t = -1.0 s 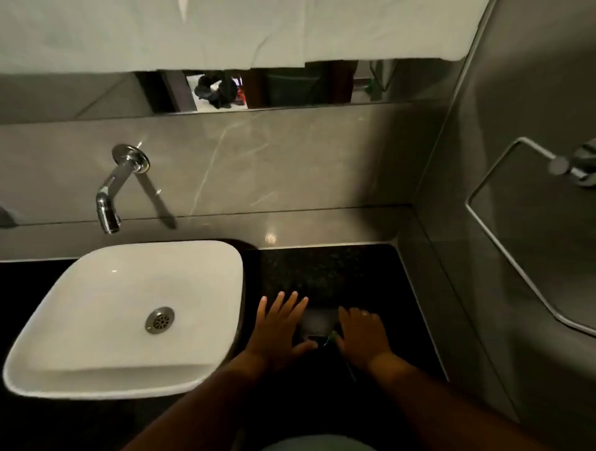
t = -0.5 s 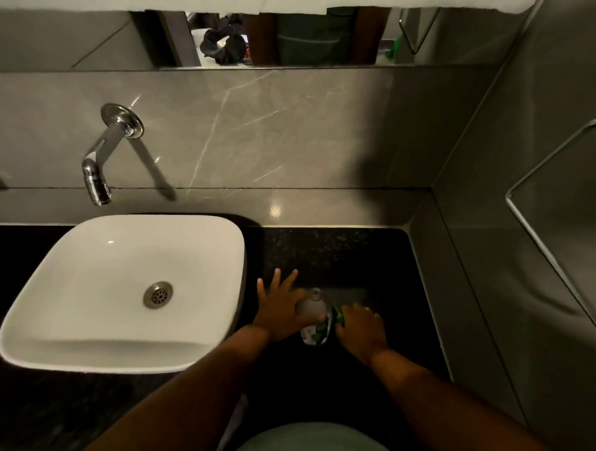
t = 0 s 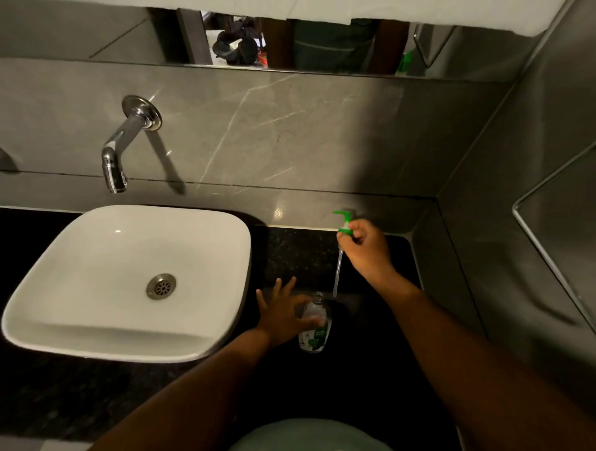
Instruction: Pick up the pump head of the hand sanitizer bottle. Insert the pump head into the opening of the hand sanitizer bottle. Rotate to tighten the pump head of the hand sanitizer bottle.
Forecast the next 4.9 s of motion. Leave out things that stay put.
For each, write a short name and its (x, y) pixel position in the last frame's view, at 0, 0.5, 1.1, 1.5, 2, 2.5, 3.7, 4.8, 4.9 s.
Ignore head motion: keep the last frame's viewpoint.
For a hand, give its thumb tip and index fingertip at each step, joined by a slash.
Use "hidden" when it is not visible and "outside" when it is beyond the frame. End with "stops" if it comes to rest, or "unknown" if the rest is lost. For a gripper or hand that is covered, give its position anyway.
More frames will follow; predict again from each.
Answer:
green pump head with dip tube: (346, 226) (323, 271) (319, 289) (323, 289) (323, 289) (323, 288) (315, 287) stops
clear hand sanitizer bottle: (315, 326) (315, 328) (314, 330) (315, 329) (316, 329) (315, 329) (315, 329) (310, 304) (309, 305)
left hand: (323, 321)/(311, 304) (321, 322)/(310, 301) (321, 324)/(310, 299) (324, 325)/(311, 294) (325, 324)/(314, 298) (325, 321)/(312, 296) (320, 315)/(307, 301) (321, 310)/(309, 287) (319, 310)/(306, 288)
right hand: (337, 235)/(343, 232) (314, 281)/(323, 275) (305, 299)/(331, 273) (303, 296)/(331, 268) (310, 300)/(334, 271) (309, 297)/(333, 272) (307, 296)/(322, 267) (308, 290)/(320, 278) (301, 291)/(318, 281)

